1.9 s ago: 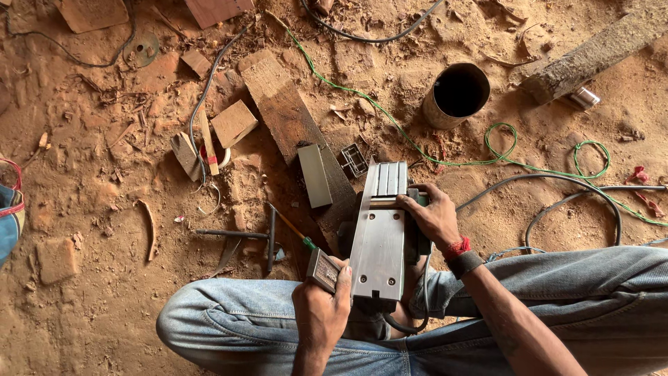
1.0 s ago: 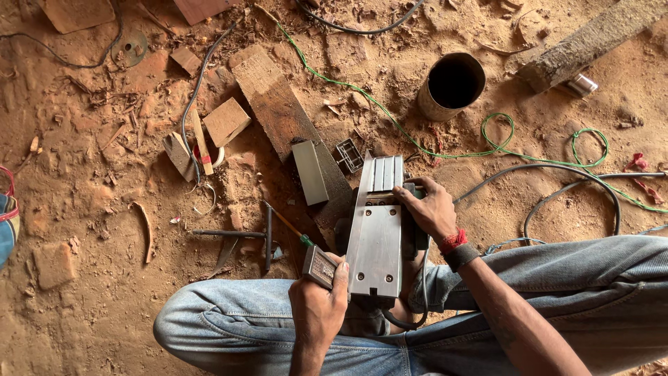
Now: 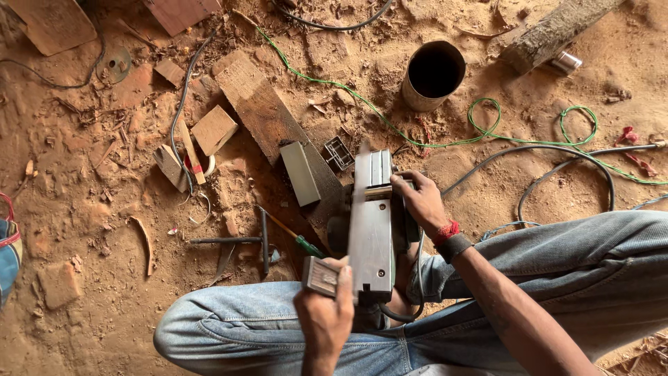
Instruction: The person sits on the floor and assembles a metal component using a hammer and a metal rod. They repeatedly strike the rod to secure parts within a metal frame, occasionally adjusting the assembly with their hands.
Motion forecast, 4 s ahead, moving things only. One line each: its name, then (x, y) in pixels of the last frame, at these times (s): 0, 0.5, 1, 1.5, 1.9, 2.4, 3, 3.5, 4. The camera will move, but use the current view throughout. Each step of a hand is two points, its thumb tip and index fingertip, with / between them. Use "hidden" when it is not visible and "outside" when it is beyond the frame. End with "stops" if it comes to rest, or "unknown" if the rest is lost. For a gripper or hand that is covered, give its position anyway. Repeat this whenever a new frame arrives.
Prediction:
metal try square: (353, 240) (378, 237) (381, 236) (381, 236) (379, 234) (233, 205) (242, 201) (238, 191) (238, 191)
grey-green sharpening stone: (300, 173) (300, 173) (300, 173) (300, 173) (300, 173) (300, 173) (300, 173) (298, 158) (422, 59)
electric hand planer: (374, 230) (367, 226) (367, 226) (364, 225) (362, 225) (371, 229) (381, 228) (379, 225) (387, 209)
left hand: (343, 268)/(345, 261) (370, 266)/(369, 260) (374, 265)/(372, 263) (373, 268)/(372, 264) (370, 266)/(369, 264) (259, 231)/(254, 217) (280, 222)/(275, 211) (319, 180)/(293, 164) (421, 76)/(396, 50)

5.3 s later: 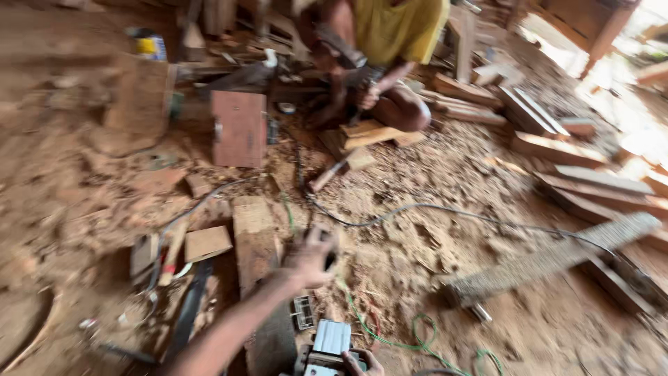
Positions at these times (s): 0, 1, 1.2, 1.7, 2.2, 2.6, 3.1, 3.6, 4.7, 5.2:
cylindrical metal can: (326, 254) outside outside outside outside outside outside outside hidden hidden
electric hand planer: (329, 355) (327, 371) outside outside outside (344, 366) stops
small metal frame gauge: (303, 312) (303, 312) (303, 312) (303, 312) (258, 311) (218, 310) (166, 308) hidden hidden hidden
black power cord: outside outside outside outside outside outside outside outside (554, 361) outside
left hand: (329, 271)/(333, 246) outside outside (118, 344)/(100, 318) (306, 300)/(319, 278) (305, 303)/(321, 267) (185, 298)/(177, 305) outside unknown
right hand: (343, 346)/(348, 347) (356, 337)/(358, 333) (359, 347)/(357, 342) (371, 353)/(362, 359) (368, 347)/(366, 340) (365, 342)/(372, 334) (354, 361)/(362, 344) (404, 359)/(418, 336) outside outside

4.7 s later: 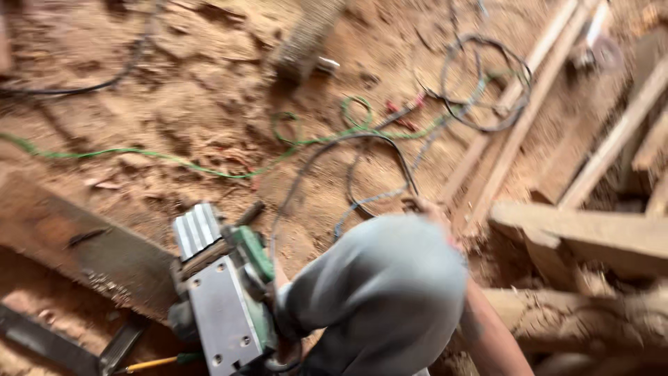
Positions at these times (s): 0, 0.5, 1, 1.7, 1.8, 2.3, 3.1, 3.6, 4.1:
metal T-handle wrench: hidden hidden outside outside outside outside (18, 371) outside outside
dark metal blade holder: (248, 216) (248, 216) (309, 193) (272, 142) (283, 129) (130, 226) (140, 296) (137, 300) (127, 325)
black power cord: (376, 137) outside stops
right hand: (415, 212)/(419, 201) (358, 258)/(355, 241) (306, 202)/(296, 190) (283, 143)/(281, 133) (293, 120)/(296, 123) (128, 268)/(98, 231) (106, 308)/(104, 308) (95, 310)/(85, 338) (83, 343)/(66, 345)

